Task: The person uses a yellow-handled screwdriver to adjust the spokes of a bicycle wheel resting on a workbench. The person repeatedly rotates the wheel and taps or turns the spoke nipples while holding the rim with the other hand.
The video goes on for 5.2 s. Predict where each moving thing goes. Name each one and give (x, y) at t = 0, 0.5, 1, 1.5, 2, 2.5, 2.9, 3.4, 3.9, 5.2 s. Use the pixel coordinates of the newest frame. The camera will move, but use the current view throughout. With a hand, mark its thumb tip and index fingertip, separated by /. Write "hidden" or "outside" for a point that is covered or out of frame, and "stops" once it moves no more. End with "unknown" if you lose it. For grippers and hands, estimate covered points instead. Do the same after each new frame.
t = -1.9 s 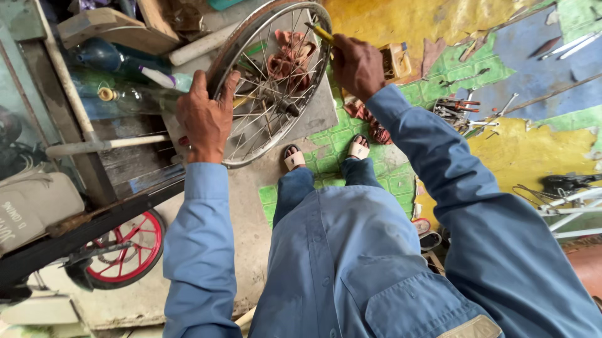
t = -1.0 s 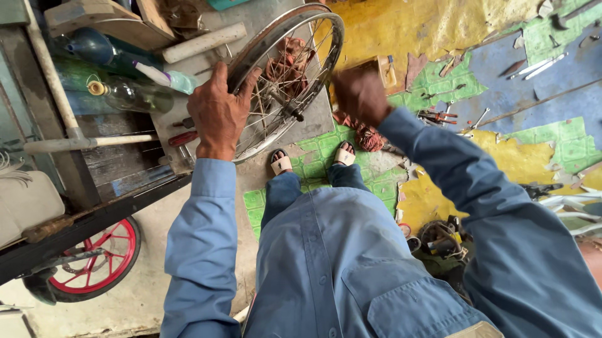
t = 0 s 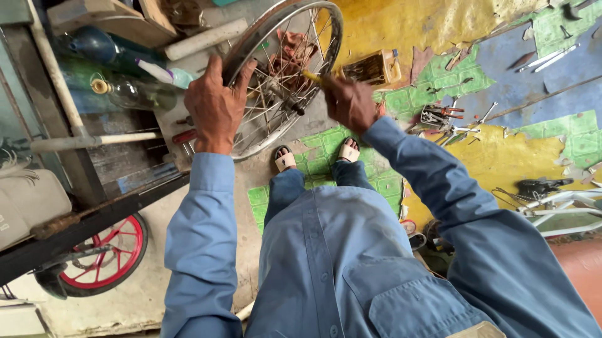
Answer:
spoked metal bicycle wheel: (276, 83) (281, 81) (290, 84) (294, 84) (291, 85) (288, 82) (282, 78) (268, 77) (270, 75) (286, 81)
yellow-handled tool: (312, 77) (329, 49) (337, 57) (344, 54) (328, 81) (324, 78) (321, 72) (321, 55) (321, 51) (332, 66)
left hand: (251, 62)/(225, 66) (260, 70)/(234, 75) (274, 79)/(246, 76) (286, 82)/(258, 86) (275, 77)/(246, 80) (270, 72)/(243, 68) (255, 63)/(229, 67) (237, 55)/(212, 65) (241, 59)/(215, 67) (264, 72)/(240, 80)
right hand: (325, 96)/(322, 92) (334, 64)/(327, 71) (341, 71)/(335, 75) (343, 65)/(336, 69) (337, 93)/(337, 99) (336, 81)/(335, 80) (335, 74)/(332, 78) (328, 69)/(327, 71) (326, 65)/(329, 70) (347, 65)/(350, 68)

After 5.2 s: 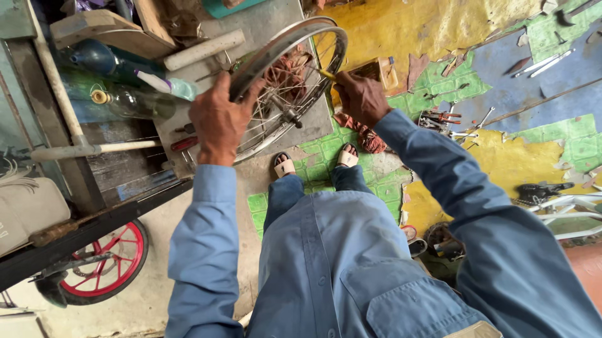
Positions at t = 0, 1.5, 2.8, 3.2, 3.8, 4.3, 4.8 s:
spoked metal bicycle wheel: (280, 89) (268, 86) (265, 88) (265, 91) stops
yellow-handled tool: (326, 74) (321, 63) (294, 103) (294, 104) (305, 91) (303, 92) (305, 104)
left hand: (259, 81)/(236, 88) (237, 72)/(212, 77) (237, 74)/(215, 87) (233, 74)/(213, 90) (234, 77)/(210, 90) stops
right hand: (341, 73)/(344, 75) (324, 71)/(326, 75) (308, 108)/(308, 107) (306, 108)/(304, 108) (307, 106)/(305, 103) (307, 107)/(304, 106) (311, 109)/(314, 113)

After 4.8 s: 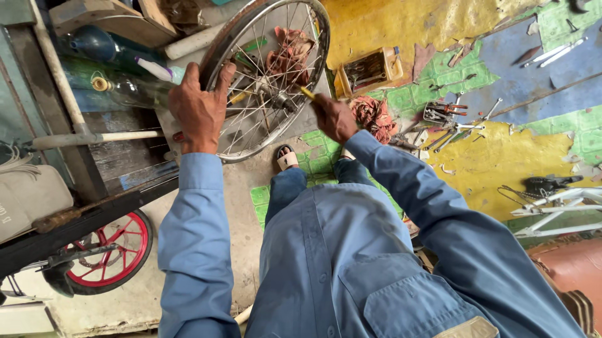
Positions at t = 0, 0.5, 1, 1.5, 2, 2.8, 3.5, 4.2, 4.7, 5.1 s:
spoked metal bicycle wheel: (264, 80) (263, 80) (259, 80) (260, 78) (260, 78) (266, 78) (269, 82) (285, 86) (301, 98) (312, 110)
yellow-handled tool: (308, 93) (326, 83) (303, 101) (315, 97) (307, 84) (262, 86) (284, 109) (372, 93) (400, 91) (411, 112)
left hand: (234, 66)/(211, 80) (234, 66)/(212, 81) (227, 67)/(204, 85) (229, 65)/(206, 84) (229, 65)/(207, 83) (234, 64)/(216, 80) (246, 71)/(227, 88) (278, 90)/(248, 95) (303, 102)/(272, 107) (342, 117)/(300, 120)
right hand: (314, 98)/(317, 102) (324, 91)/(327, 95) (304, 105)/(307, 112) (311, 104)/(314, 107) (311, 91)/(312, 91) (268, 101)/(267, 103) (287, 118)/(290, 122) (359, 100)/(357, 97) (374, 102)/(392, 77) (387, 138)/(394, 113)

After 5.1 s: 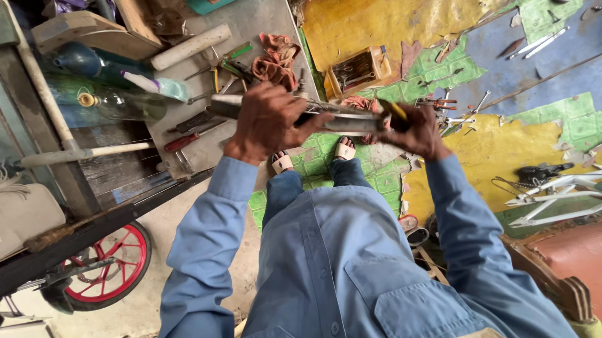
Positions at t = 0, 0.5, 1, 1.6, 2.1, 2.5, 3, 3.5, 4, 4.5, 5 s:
spoked metal bicycle wheel: (299, 115) (274, 84) (270, 83) (268, 96) (266, 108) (267, 112) (269, 115) (275, 118) (273, 118) (258, 116) (249, 96)
yellow-handled tool: (398, 111) (300, 167) (309, 119) (289, 132) (292, 134) (285, 145) (292, 134) (293, 137) (296, 137) (291, 131) (288, 132)
left hand: (329, 120)/(287, 125) (267, 88)/(232, 63) (246, 80)/(235, 83) (237, 113)/(213, 127) (225, 142)/(199, 153) (233, 151)/(205, 157) (232, 159)/(202, 166) (245, 165)/(215, 161) (238, 165)/(210, 164) (204, 156)/(184, 164) (195, 119)/(185, 140)
right hand: (375, 137)/(381, 113) (291, 183)/(293, 168) (313, 124)/(315, 132) (297, 135)/(300, 139) (295, 141)/(296, 144) (291, 148)/(293, 152) (298, 138)/(298, 142) (295, 141)/(295, 141) (300, 139)/(300, 143) (294, 129)/(292, 130) (285, 135)/(289, 141)

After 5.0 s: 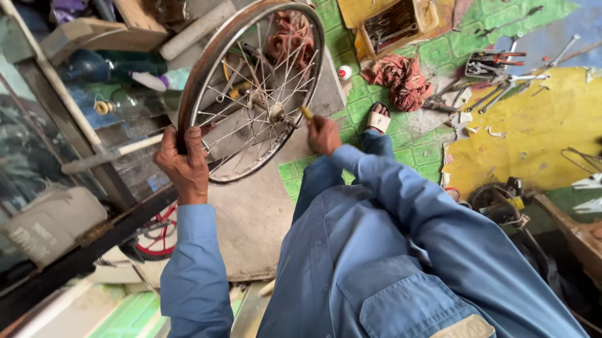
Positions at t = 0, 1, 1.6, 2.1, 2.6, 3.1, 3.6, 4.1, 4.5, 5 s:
spoked metal bicycle wheel: (252, 92) (240, 92) (239, 91) (241, 93) (247, 93) (249, 89) (248, 96) (248, 93) (247, 88) (239, 90)
yellow-handled tool: (307, 114) (305, 108) (306, 100) (301, 106) (304, 107) (307, 111) (305, 106) (306, 111) (327, 93) (306, 82)
left hand: (195, 127)/(193, 143) (197, 97)/(203, 99) (201, 83)/(201, 94) (204, 87)/(202, 95) (216, 86)/(212, 97) (217, 77)/(211, 93) (221, 86)/(214, 94) (214, 88)/(204, 100) (207, 102)/(198, 105) (192, 102)/(189, 110)
right hand: (304, 117)/(309, 122) (302, 109)/(303, 117) (303, 107)/(304, 115) (300, 115)/(303, 122) (301, 116)/(303, 123) (305, 121)/(306, 125) (310, 113)/(313, 121) (310, 118)/(313, 124) (326, 102)/(329, 111) (305, 84)/(307, 90)

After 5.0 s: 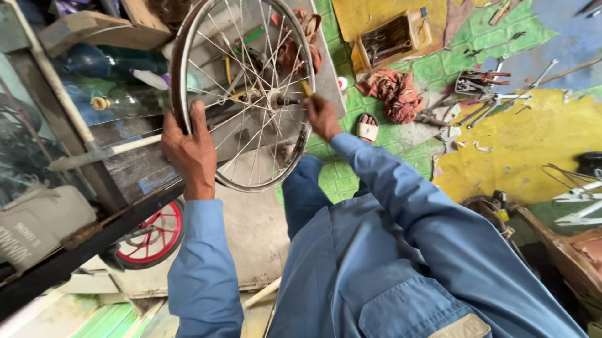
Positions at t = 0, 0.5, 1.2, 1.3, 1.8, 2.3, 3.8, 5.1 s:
spoked metal bicycle wheel: (245, 92) (249, 90) (272, 90) (273, 91) (276, 93) (285, 101) (257, 97) (259, 90)
yellow-handled tool: (307, 89) (318, 87) (322, 97) (328, 95) (323, 100) (328, 107) (314, 95) (333, 76)
left hand: (197, 102)/(192, 110) (212, 94)/(203, 105) (235, 109)/(215, 122) (236, 108)/(213, 123) (239, 115)/(219, 123) (255, 129)/(237, 131) (221, 101)/(209, 121) (219, 91)/(210, 101)
right hand: (306, 91)/(307, 97) (312, 92)/(311, 104) (327, 104)/(331, 114) (328, 104)/(333, 113) (328, 109)/(336, 114) (333, 119)/(336, 127) (318, 100)/(323, 110) (334, 85)/(336, 93)

